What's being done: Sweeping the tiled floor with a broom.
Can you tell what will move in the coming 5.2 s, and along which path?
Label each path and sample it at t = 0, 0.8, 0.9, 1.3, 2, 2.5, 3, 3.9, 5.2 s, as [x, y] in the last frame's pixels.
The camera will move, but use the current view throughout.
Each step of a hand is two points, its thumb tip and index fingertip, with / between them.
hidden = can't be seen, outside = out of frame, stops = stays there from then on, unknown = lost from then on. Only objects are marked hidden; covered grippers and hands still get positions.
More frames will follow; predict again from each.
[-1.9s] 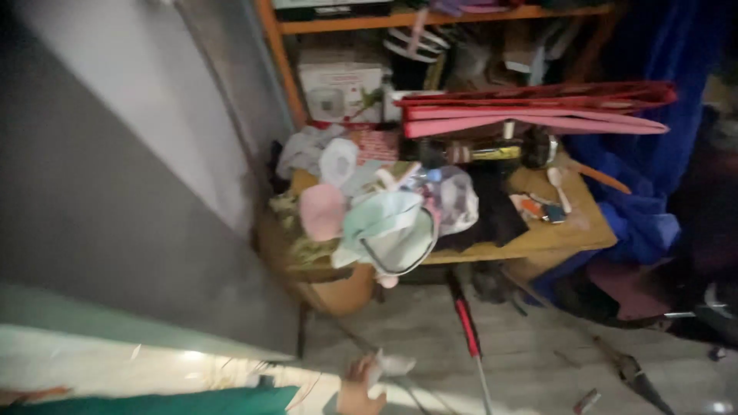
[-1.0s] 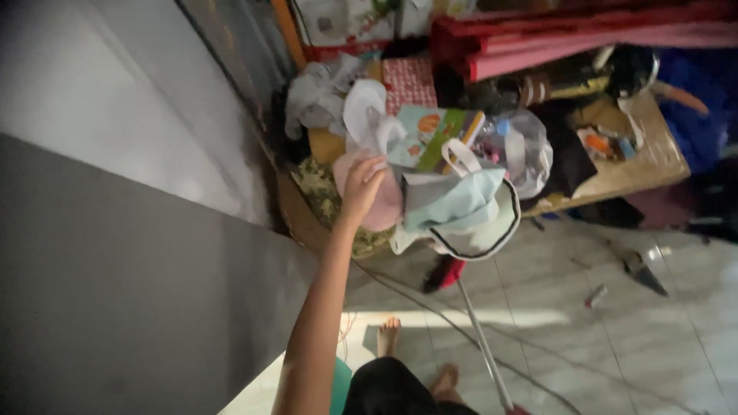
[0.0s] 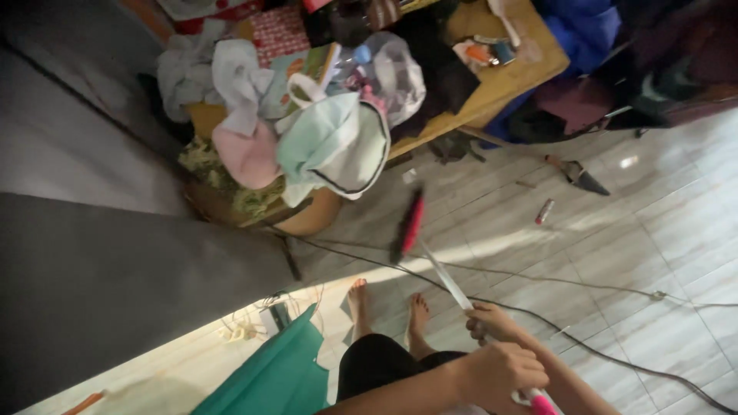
broom with pink head and white handle: [450, 286] [452, 252] [446, 237] [469, 240] [403, 258] [477, 274] [411, 276] [438, 230] [426, 207]
left hand: [536, 411]/[526, 387] [501, 342]/[492, 333] [502, 338]/[489, 331] [474, 271]/[476, 273] [469, 325]/[460, 320] [477, 346]/[461, 345] [491, 345]/[478, 340] [473, 325]/[453, 315] [434, 275]/[426, 267]
right hand: [465, 309]/[466, 315] [446, 267]/[443, 274] [447, 256]/[449, 267] [450, 266]/[457, 250] [411, 265]/[412, 269] [458, 287]/[455, 293] [428, 306]/[415, 285] [427, 252]/[430, 257] [415, 231]/[415, 239]

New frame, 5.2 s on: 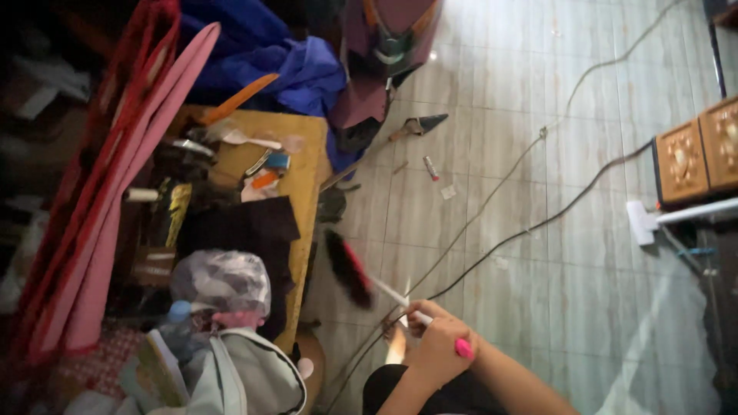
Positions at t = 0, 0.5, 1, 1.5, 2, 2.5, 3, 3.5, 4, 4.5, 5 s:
broom with pink head and white handle: [394, 296] [474, 293] outside outside outside outside [733, 362] outside outside outside outside
left hand: [476, 341]/[464, 345] [489, 397]/[477, 393] outside outside outside outside outside outside outside outside outside
right hand: [408, 308]/[416, 313] [445, 308]/[449, 315] outside outside outside outside [664, 355]/[666, 361] outside outside outside outside

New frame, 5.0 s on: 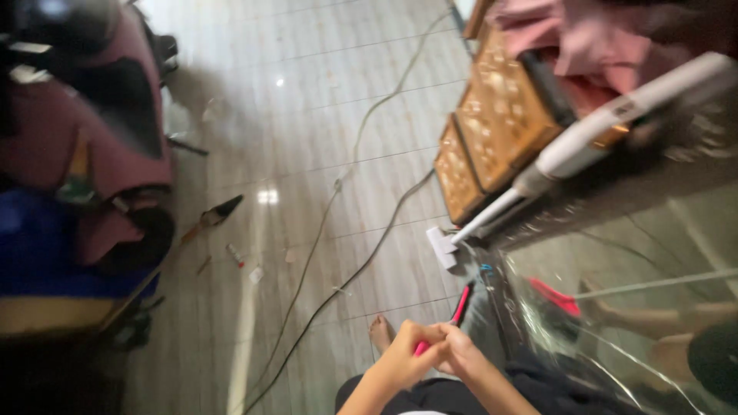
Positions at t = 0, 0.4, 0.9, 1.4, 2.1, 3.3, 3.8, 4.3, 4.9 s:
broom with pink head and white handle: [453, 323] [374, 274] [280, 262] [257, 311] [296, 306] outside outside [315, 399] [327, 338]
left hand: [446, 347]/[438, 351] [421, 320]/[413, 318] [369, 260]/[360, 277] [299, 265]/[300, 278] [367, 239]/[366, 259] outside outside outside [352, 389]/[357, 405]
right hand: [430, 326]/[421, 333] [391, 280]/[393, 282] [317, 262]/[325, 259] [278, 296]/[285, 291] [332, 292]/[336, 285] [319, 407]/[325, 408] outside [352, 377]/[360, 382] [346, 339]/[357, 339]

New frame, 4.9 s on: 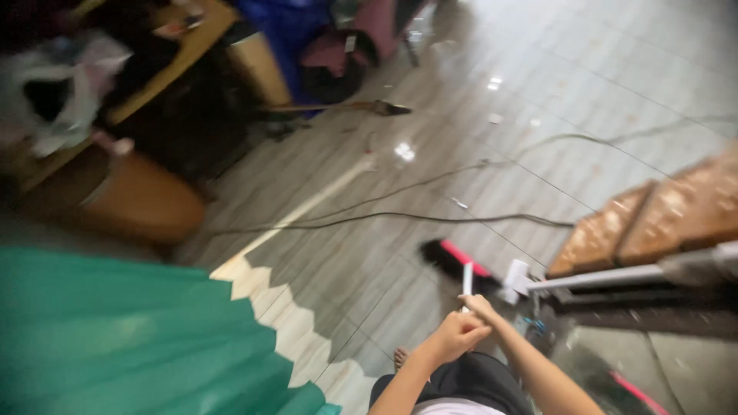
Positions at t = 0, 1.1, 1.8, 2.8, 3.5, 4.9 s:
broom with pink head and white handle: [467, 282] [369, 155] [362, 109] [332, 79] [294, 67] [305, 41]
left hand: [488, 330]/[475, 344] [425, 157]/[419, 162] [413, 104]/[401, 114] [321, 71]/[308, 77] [321, 41]/[313, 43] [344, 37]/[337, 42]
right hand: [458, 300]/[462, 310] [382, 170]/[387, 172] [379, 146]/[387, 146] [349, 128]/[349, 135] [317, 108]/[320, 112] [314, 62]/[310, 69]

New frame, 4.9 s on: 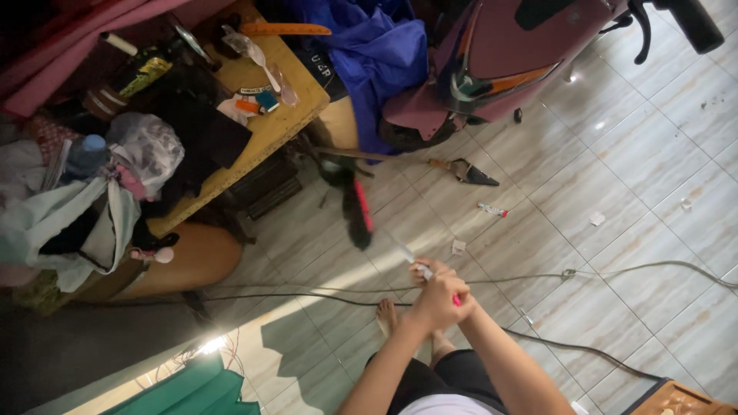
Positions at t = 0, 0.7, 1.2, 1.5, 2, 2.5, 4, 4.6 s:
broom with pink head and white handle: [409, 256] [423, 274] [431, 249] [479, 258] [423, 290] [453, 238] [453, 289] [477, 288]
left hand: [471, 298]/[459, 301] [513, 355]/[494, 354] [456, 306]/[445, 305] [472, 323]/[468, 324] [508, 380]/[491, 376] [494, 295]/[483, 296] [514, 362]/[501, 364] [541, 400]/[517, 407]
right hand: [414, 283]/[405, 281] [450, 286]/[447, 291] [453, 268]/[447, 270] [462, 280]/[458, 281] [443, 308]/[441, 313] [478, 259]/[467, 255] [456, 307]/[455, 313] [474, 317]/[468, 311]

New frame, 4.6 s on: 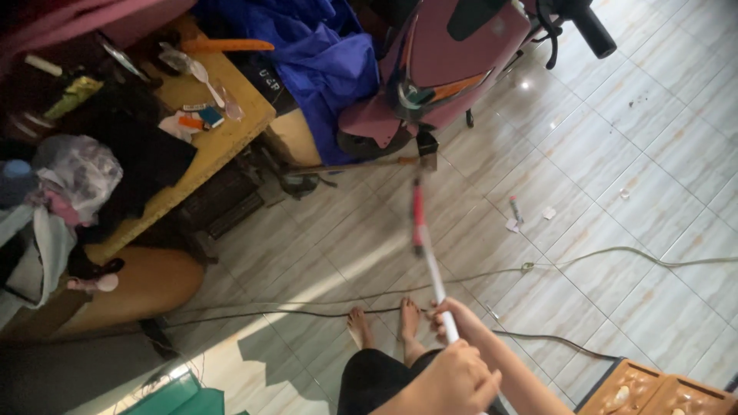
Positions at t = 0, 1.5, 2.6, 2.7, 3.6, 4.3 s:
broom with pink head and white handle: [436, 280] [480, 195] [509, 120] [523, 128] [517, 132] [517, 169]
left hand: [497, 383]/[476, 394] [572, 252]/[548, 261] [571, 158]/[554, 164] [572, 154]/[556, 161] [565, 140]/[546, 143] [583, 215]/[562, 214]
right hand: [439, 309]/[434, 304] [482, 216]/[485, 220] [509, 147]/[507, 148] [514, 159]/[516, 166] [502, 155]/[501, 161] [500, 199]/[502, 204]

